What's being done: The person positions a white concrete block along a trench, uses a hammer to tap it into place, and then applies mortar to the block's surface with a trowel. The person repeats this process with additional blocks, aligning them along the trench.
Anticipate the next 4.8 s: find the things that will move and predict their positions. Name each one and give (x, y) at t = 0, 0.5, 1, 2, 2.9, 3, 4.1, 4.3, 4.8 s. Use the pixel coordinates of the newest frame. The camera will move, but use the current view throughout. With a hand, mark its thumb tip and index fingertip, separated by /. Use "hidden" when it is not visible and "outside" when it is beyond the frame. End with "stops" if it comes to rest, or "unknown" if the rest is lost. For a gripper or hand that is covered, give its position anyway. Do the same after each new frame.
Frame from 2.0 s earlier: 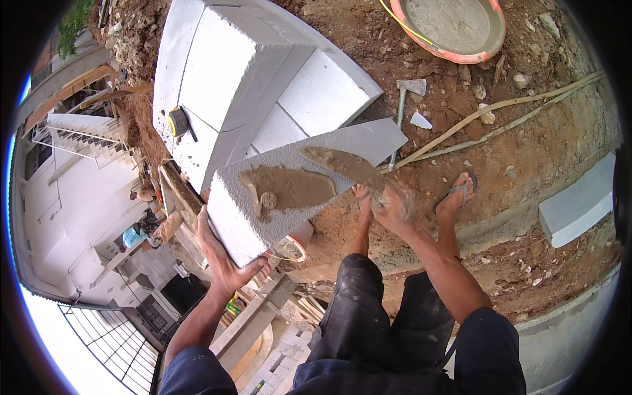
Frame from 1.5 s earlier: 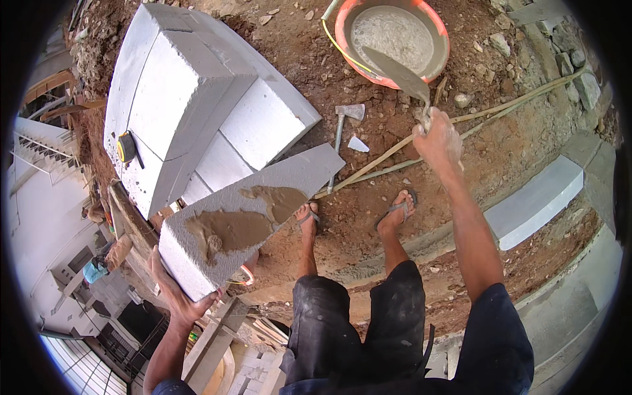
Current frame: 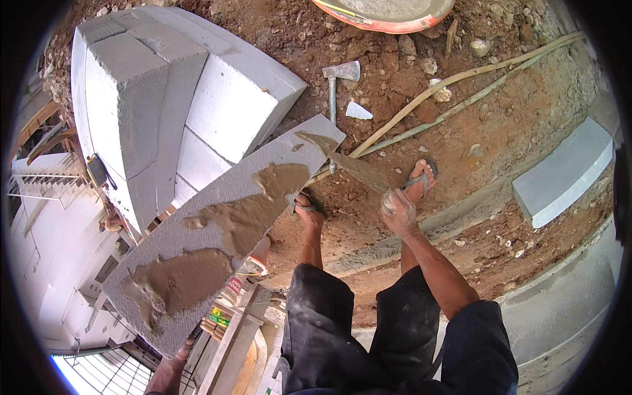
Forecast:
white concrete block: hidden (236, 236) (234, 239) (202, 251) (220, 243) (220, 240) (208, 255) (219, 244) (250, 256)
trowel with wooden handle: (367, 178) outside (360, 147) (228, 320) (354, 144) (358, 159) (305, 341) (459, 104) outside
right hand: (385, 200)/(389, 188) (436, 0)/(438, 7) (378, 182)/(380, 165) outside/(297, 390) (362, 180)/(366, 164) (368, 188)/(372, 172) (340, 368)/(342, 358) (460, 191)/(472, 174) (433, 10)/(438, 18)

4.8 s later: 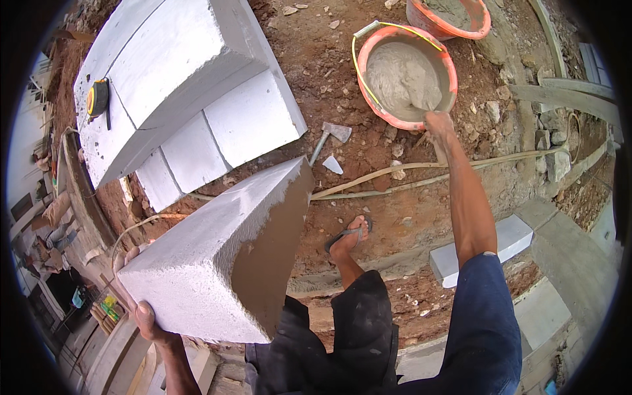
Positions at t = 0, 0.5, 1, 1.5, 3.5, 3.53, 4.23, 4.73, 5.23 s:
white concrete block: (229, 255) (218, 271) (267, 267) (290, 260) (238, 229) (237, 231) (233, 254) (252, 246) (293, 216)
trowel with wooden handle: (425, 97) (486, 144) (233, 319) (289, 318) (332, 244) (353, 244) (423, 88) (468, 124) (316, 323)
left hand: (141, 305)/(127, 267) (178, 350)/(137, 231) (248, 294)/(178, 227) (268, 292)/(191, 229) (211, 275)/(191, 225) (210, 277)/(194, 226) (218, 296)/(168, 229) (236, 292)/(212, 233) (259, 261)/(188, 188)
right hand: (417, 114)/(417, 120) (513, 218)/(506, 210) (370, 333)/(364, 321) (322, 332)/(323, 324) (412, 227)/(400, 216) (416, 228)/(407, 218) (432, 108)/(439, 105) (510, 194)/(501, 178) (424, 347)/(436, 334)

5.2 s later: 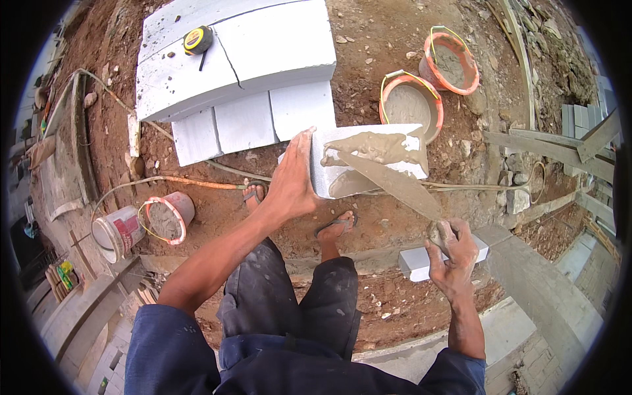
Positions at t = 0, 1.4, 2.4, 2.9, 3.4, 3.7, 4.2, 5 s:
white concrete block: (367, 160) (333, 156) (280, 178) (291, 208) (363, 198) (371, 197) (339, 136) (321, 145)
trowel with wooden handle: (400, 188) (406, 161) (422, 129) stops
left hand: (328, 190)/(305, 129) (282, 185)/(270, 122) (248, 217)/(253, 191) (266, 228)/(235, 178) (369, 250)/(330, 218) (362, 251)/(331, 218) (325, 160)/(328, 132) (324, 165)/(322, 155)
right hand: (429, 244)/(438, 221) (453, 208)/(459, 184) (430, 154)/(437, 144) (356, 220)/(360, 209) (282, 220)/(302, 222) (276, 196)/(300, 209) (295, 171)/(321, 203) (300, 188)/(344, 202)

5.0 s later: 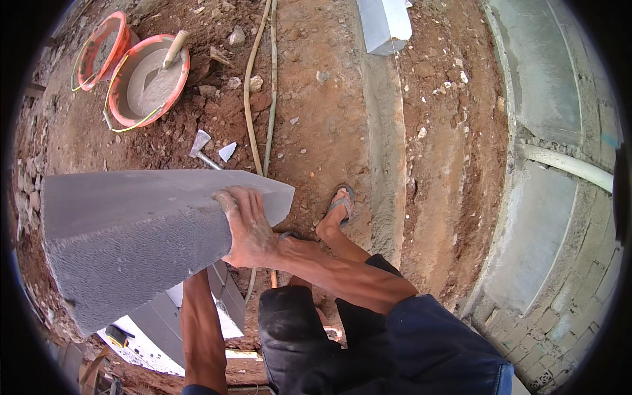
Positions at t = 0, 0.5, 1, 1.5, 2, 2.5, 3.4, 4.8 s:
white concrete block: (153, 232) (294, 230) (458, 152) (455, 139) (414, 121) (409, 111) (406, 106) (397, 112)
left hand: (191, 208)/(188, 204) (310, 248)/(315, 244) (416, 210)/(421, 209) (392, 162)/(389, 165) (374, 127)/(381, 143) (376, 123)/(377, 143) (377, 118)/(378, 133) (367, 125)/(374, 139)
right hand: (216, 247)/(219, 189) (356, 294)/(379, 199) (488, 239)/(513, 186) (469, 183)/(484, 155) (418, 147)/(441, 131) (408, 139)/(436, 124) (404, 135)/(431, 124) (389, 133)/(423, 121)

